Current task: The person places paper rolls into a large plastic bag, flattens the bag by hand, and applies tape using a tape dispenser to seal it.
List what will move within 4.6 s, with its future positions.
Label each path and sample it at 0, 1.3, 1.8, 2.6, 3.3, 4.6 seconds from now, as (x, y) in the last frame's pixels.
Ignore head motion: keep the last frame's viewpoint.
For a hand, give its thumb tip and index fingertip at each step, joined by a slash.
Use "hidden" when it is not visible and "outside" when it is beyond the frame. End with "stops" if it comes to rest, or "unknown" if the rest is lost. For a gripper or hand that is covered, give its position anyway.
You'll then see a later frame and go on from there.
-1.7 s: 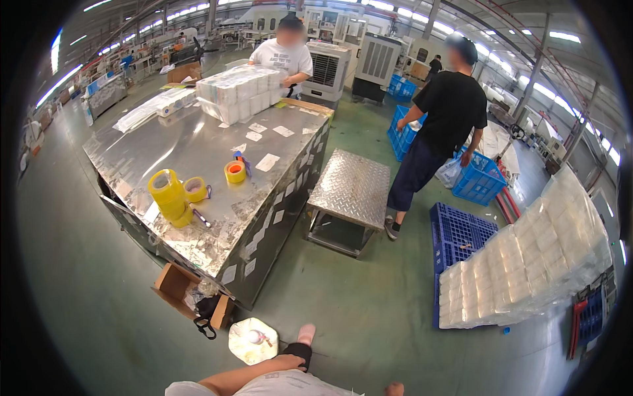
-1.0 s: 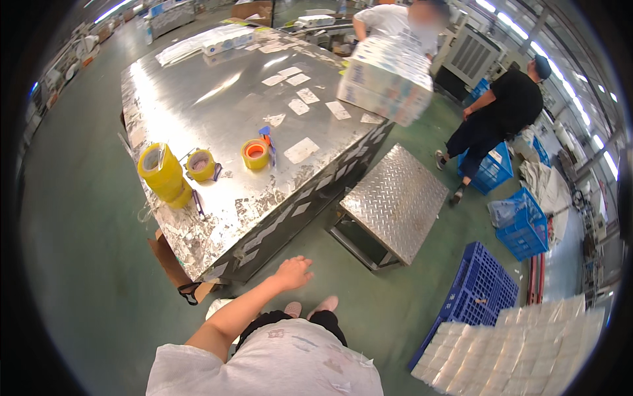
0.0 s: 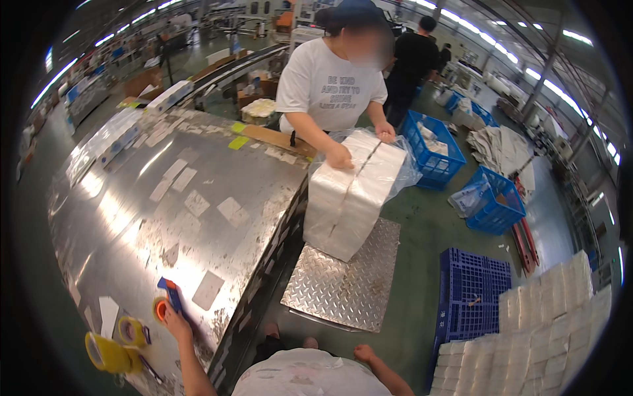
large clear plastic bag of paper rolls: (353, 193) (353, 193) (353, 193) (365, 174) (339, 226) (292, 253)
left hand: (179, 313)/(164, 301) (257, 281)/(244, 266) (295, 280)/(287, 269) (333, 181)/(323, 169) (301, 257)/(302, 260) (260, 253)/(256, 244)
right hand: (353, 352)/(351, 352) (341, 296)/(339, 293) (363, 274)/(364, 269) (417, 201)/(418, 194) (425, 262)/(422, 266) (412, 288)/(433, 284)

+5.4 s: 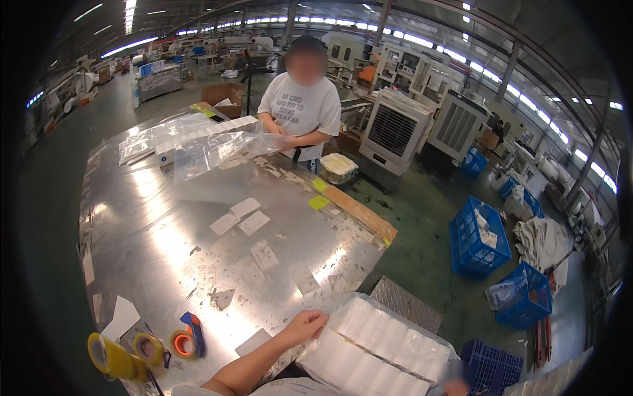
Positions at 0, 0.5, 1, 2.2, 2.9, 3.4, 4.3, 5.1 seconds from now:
left hand: (328, 317)/(324, 328) (326, 315)/(319, 328) (310, 302)/(302, 313) (338, 365)/(319, 352) (348, 340)/(339, 328) (344, 332)/(341, 321) (346, 327)/(335, 319) (373, 354)/(376, 332)
right hand: (454, 384)/(451, 384) (467, 377)/(461, 381) (476, 380)/(475, 381) (412, 394)/outside (425, 385)/(435, 387) (436, 376)/(438, 379) (430, 368)/(429, 376) (392, 377)/(401, 362)

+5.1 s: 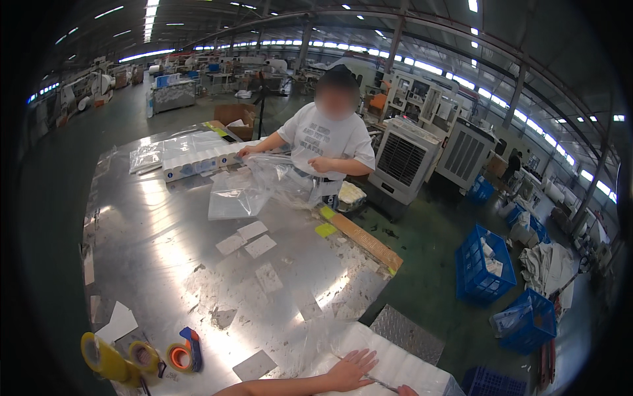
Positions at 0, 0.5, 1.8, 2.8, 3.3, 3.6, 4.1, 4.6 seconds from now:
large clear plastic bag of paper rolls: (381, 368) (375, 360) (376, 369) (374, 378) (378, 386) (381, 384) (362, 360) (365, 368)
left hand: (372, 380)/(376, 359) (374, 381)/(377, 360) (365, 376)/(371, 356) (312, 362)/(322, 351) (353, 370)/(352, 349) (352, 366)/(346, 342) (353, 356)/(341, 340) (350, 353)/(340, 341)
right hand: outside/(400, 389) (384, 384)/(386, 372) (379, 390)/(375, 380) (368, 394)/(358, 376) outside/(360, 379) outside/(412, 387) (434, 394)/(449, 389) (437, 392)/(453, 387)

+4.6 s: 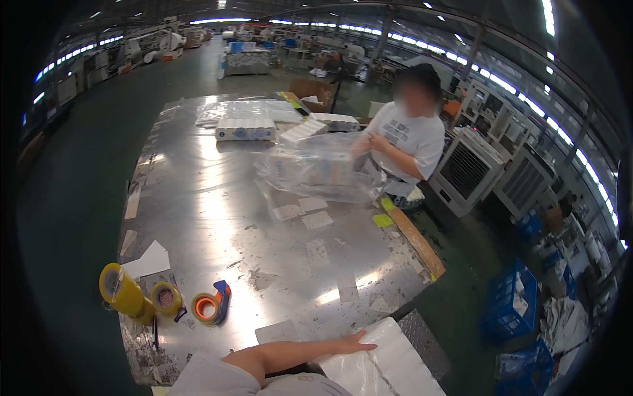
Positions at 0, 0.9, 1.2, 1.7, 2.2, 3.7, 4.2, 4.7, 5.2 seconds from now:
large clear plastic bag of paper rolls: (378, 364) (378, 378) (390, 383) (380, 387) (379, 385) (384, 377) stops
left hand: (372, 346)/(365, 332) (368, 349)/(358, 334) (385, 370)/(397, 348) (379, 377)/(391, 357) (375, 375)/(387, 355) (449, 252)/(442, 217) (136, 145)/(127, 150) (257, 197)/(246, 188) (385, 368)/(396, 341)
right hand: outside (400, 391)/(421, 382) (399, 389)/(420, 382) (397, 388)/(419, 381) (396, 386)/(415, 380) (404, 394)/(423, 387) stops

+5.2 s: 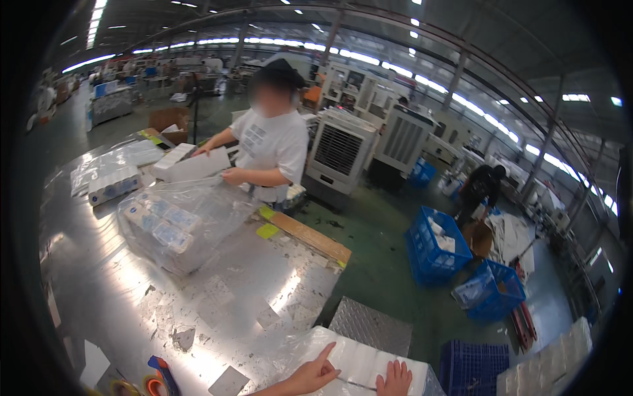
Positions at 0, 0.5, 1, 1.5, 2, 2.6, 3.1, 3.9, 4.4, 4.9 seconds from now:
orange and blue tape dispenser: (160, 381) (160, 381) (160, 381) (160, 381) (160, 381) (160, 381) (159, 383) (264, 376) (344, 381) (378, 378)
left hand: (338, 373)/(332, 345) (352, 301)/(339, 267) (254, 285)/(239, 266) (194, 283)/(206, 269) (174, 272)/(186, 256) (197, 365)/(180, 346) outside/(156, 384) outside outside outside
right hand: (376, 377)/(390, 362) (379, 381)/(394, 365) (302, 308)/(313, 279) (273, 279)/(263, 268) unknown

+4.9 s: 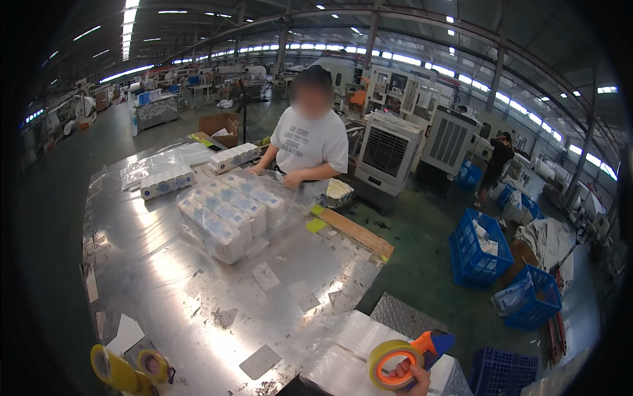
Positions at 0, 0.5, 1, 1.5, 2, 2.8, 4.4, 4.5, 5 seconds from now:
orange and blue tape dispenser: (405, 362) (424, 371) (423, 391) outside outside outside outside stops
left hand: outside outside outside/(268, 393) outside/(261, 395) outside outside outside outside outside
right hand: (410, 366)/(409, 357) (431, 376)/(430, 368) outside outside outside outside outside stops

